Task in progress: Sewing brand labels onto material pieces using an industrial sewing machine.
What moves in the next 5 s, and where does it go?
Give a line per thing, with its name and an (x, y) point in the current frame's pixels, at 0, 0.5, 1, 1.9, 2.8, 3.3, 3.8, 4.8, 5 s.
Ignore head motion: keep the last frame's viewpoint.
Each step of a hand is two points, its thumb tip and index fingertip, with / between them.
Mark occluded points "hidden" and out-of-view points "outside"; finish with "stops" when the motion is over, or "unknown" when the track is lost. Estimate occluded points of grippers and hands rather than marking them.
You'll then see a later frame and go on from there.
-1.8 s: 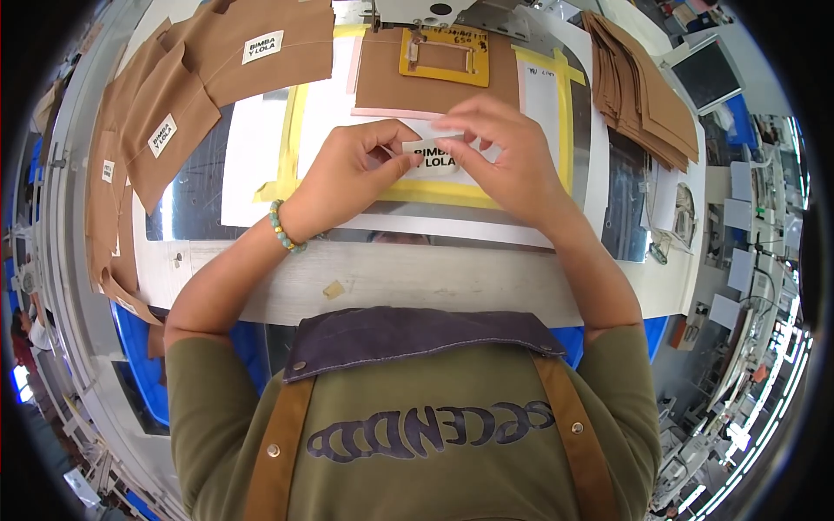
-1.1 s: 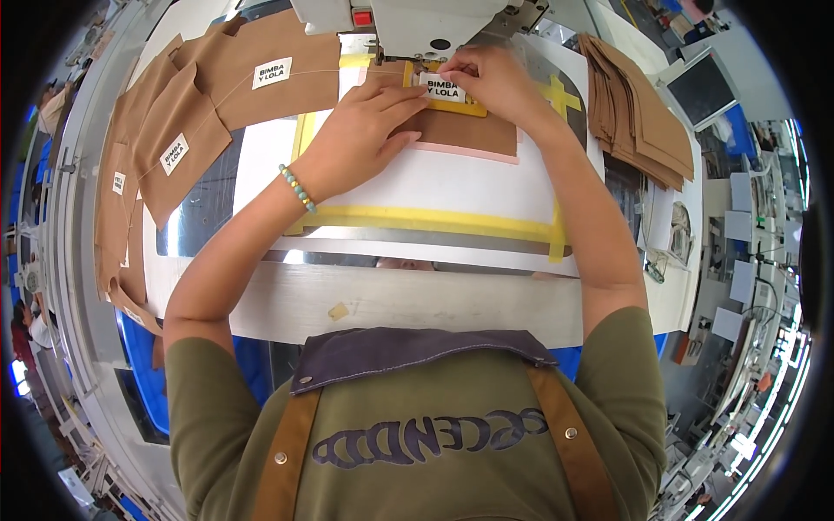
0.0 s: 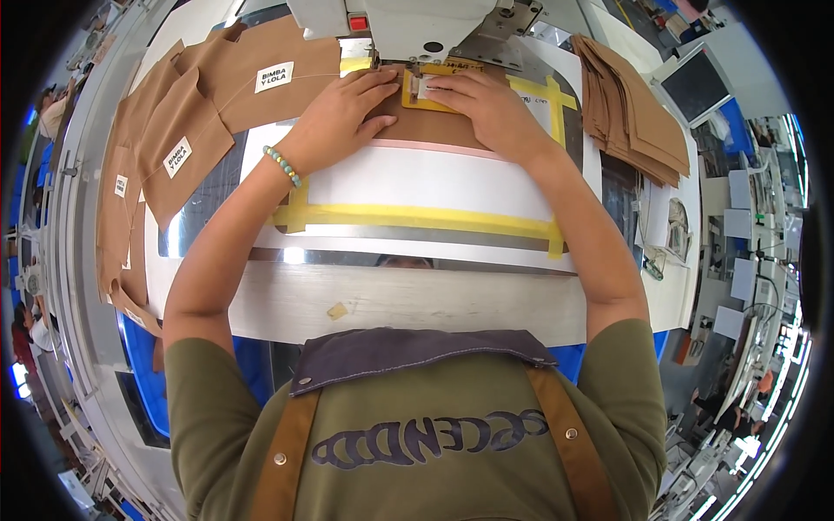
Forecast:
white brand label: (434, 87) (436, 89) (432, 85) (423, 78) (398, 87) (397, 70) (401, 70) (419, 105) (383, 126)
brown fabric piece: (430, 116) (434, 117) (443, 93) (428, 103) (404, 112) (405, 95) (401, 93) (421, 112) (396, 126)
brown fabric piece with label: (274, 78) (274, 78) (274, 78) (274, 78) (274, 78) (274, 78) (274, 78) (292, 93) (274, 101)
left hand: (388, 117)/(393, 85) (383, 124)/(394, 90) (360, 124)/(371, 93) (397, 117)/(405, 81) (394, 117)/(408, 95) (395, 105)/(403, 77) (337, 110)/(345, 67) (362, 138)/(364, 128) (314, 168)/(323, 157)
right hand: (466, 106)/(429, 94) (466, 107)/(430, 95) (458, 89)/(430, 75) (573, 76)/(562, 63) (581, 76)/(568, 65) (572, 77)/(559, 65) (479, 117)/(469, 97) (482, 148)/(486, 130) (475, 174)/(470, 162)

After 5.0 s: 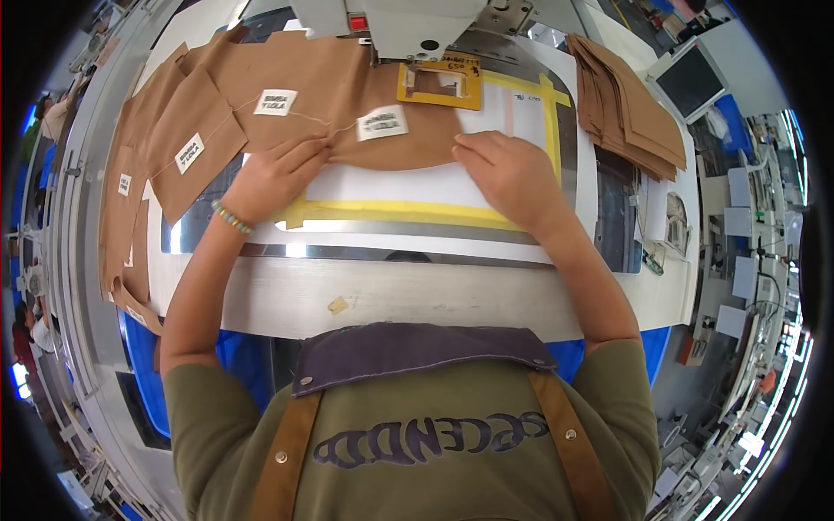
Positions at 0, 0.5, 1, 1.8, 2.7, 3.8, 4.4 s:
white brand label: (382, 124) (284, 109) stops
brown fabric piece: (395, 124) (274, 113) (293, 110) stops
stack of white brand labels: hidden hidden (666, 222) (666, 220) (684, 221) (430, 182) (431, 190)
brown fabric piece with label: (276, 100) (217, 89) (224, 87) stops
left hand: (315, 166)/(324, 155) (192, 153)/(208, 126) (372, 171)/(400, 163) (405, 174)/(425, 167) (407, 177)/(426, 168) (442, 177)/(462, 167) (453, 205)/(450, 159)
right hand: (473, 169)/(467, 158) (581, 190)/(584, 183) (688, 260)/(690, 257) (662, 231)/(669, 230) (686, 228)/(690, 224) (427, 223)/(432, 134) (438, 214)/(415, 162)

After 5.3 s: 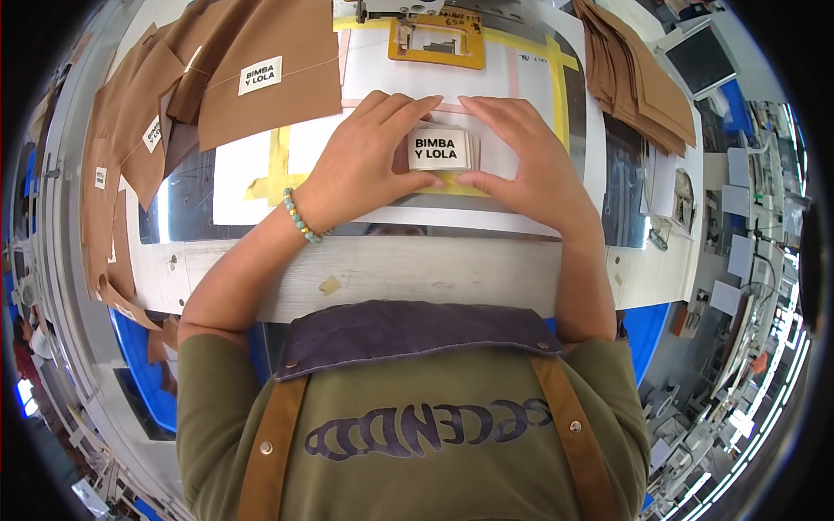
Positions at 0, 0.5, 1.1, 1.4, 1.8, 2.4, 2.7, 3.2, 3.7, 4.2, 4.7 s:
brown fabric piece: (271, 76) (271, 76) (271, 76) (271, 76) (271, 76) (271, 76) (271, 76) (271, 76) (271, 76) (271, 76) (266, 58)
stack of white brand labels: (442, 148) (437, 134) (436, 133) (437, 132) (438, 135) (431, 131) (431, 133) (434, 134) (430, 136) (433, 135) (436, 133)
brown fabric piece: hidden hidden hidden hidden hidden hidden hidden hidden hidden (664, 78) (638, 63)
left hand: (430, 182)/(441, 100) (428, 167)/(433, 96) (431, 161)/(436, 103) (433, 160)/(434, 98) (432, 161)/(441, 110) (426, 157)/(433, 94) (422, 157)/(432, 98) (420, 156)/(432, 110) (414, 157)/(430, 108) (417, 159)/(422, 111) (247, 71)/(232, 41)
right hand: (462, 178)/(463, 103) (460, 171)/(456, 108) (457, 163)/(446, 102) (462, 163)/(454, 98) (459, 157)/(451, 100) (449, 154)/(450, 126) (447, 155)/(450, 129) (449, 161)/(455, 133) (445, 162)/(442, 119) (519, 125)/(522, 81) (665, 117)/(664, 95)

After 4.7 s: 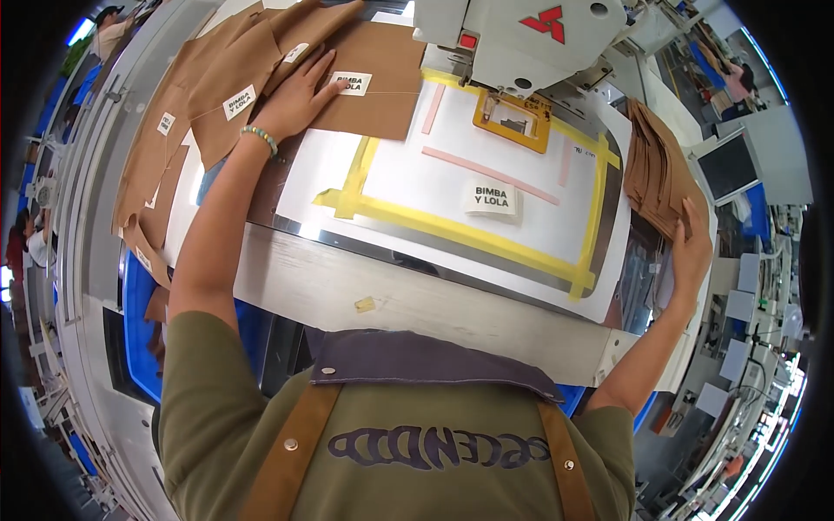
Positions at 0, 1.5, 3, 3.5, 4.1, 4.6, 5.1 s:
white brand label: (349, 83) (370, 56) stops
brown fabric piece: (362, 82) (369, 62) stops
brown fabric piece: (671, 169) (561, 148) (512, 146) (514, 148) (521, 152) (508, 146) (504, 146)
brown fabric piece with label: (296, 53) (294, 37) stops
left hand: (343, 87)/(336, 53) (499, 155)/(507, 153) (417, 175)/(434, 140) (421, 174)/(439, 138) (414, 173)/(434, 132) (425, 180)/(441, 142) (417, 174)/(432, 125)
right hand: (684, 221)/(688, 201) (574, 201)/(569, 187) (543, 224)/(553, 179) stops

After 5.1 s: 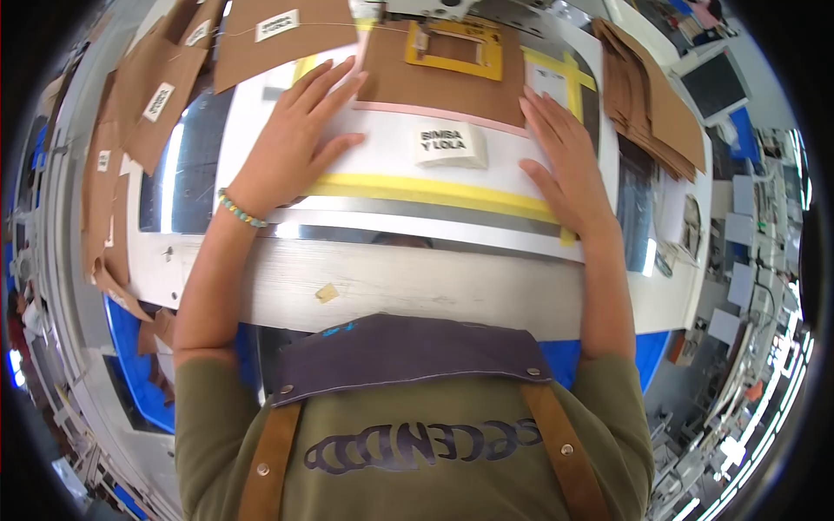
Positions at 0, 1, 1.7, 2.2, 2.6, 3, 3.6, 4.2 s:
stack of white brand labels: (450, 145) (450, 145) (452, 139) (455, 142) (464, 132) stops
white brand label: (443, 142) (443, 142) (446, 138) (453, 138) (457, 105) (455, 56) stops
left hand: (355, 135)/(361, 76) (390, 156)/(396, 96) (431, 161)/(441, 111) (436, 162)/(452, 108) (432, 134)/(440, 85) (410, 108)/(427, 67) (425, 102)/(437, 62) (425, 92)/(432, 54)
right hand: (518, 162)/(521, 108) (501, 160)/(501, 112) (454, 173)/(460, 113) (469, 153)/(469, 111) (474, 98)/(468, 88) (466, 49)/(465, 44) (484, 90)/(474, 72) (465, 95)/(462, 63)

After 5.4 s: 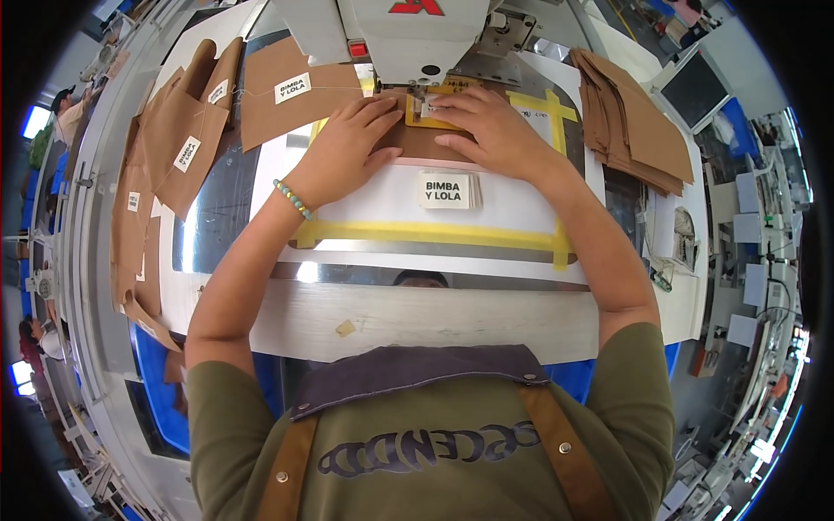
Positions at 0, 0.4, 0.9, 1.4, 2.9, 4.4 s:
brown fabric piece: (433, 132) (436, 117) (452, 115) (414, 132) (412, 113) (330, 120)
white brand label: (437, 107) (437, 93) (443, 95) (406, 108) (403, 92) (313, 126)
left hand: (392, 150)/(397, 109) (375, 151)/(382, 114) (386, 152)/(398, 111) (402, 148)/(407, 114) (388, 130)/(395, 99) (256, 167)/(266, 156)
right hand: (441, 142)/(436, 116) (441, 126)/(437, 101) (535, 92)/(529, 80) (542, 87)/(539, 79) (520, 99)/(514, 92) (484, 177)/(488, 168)

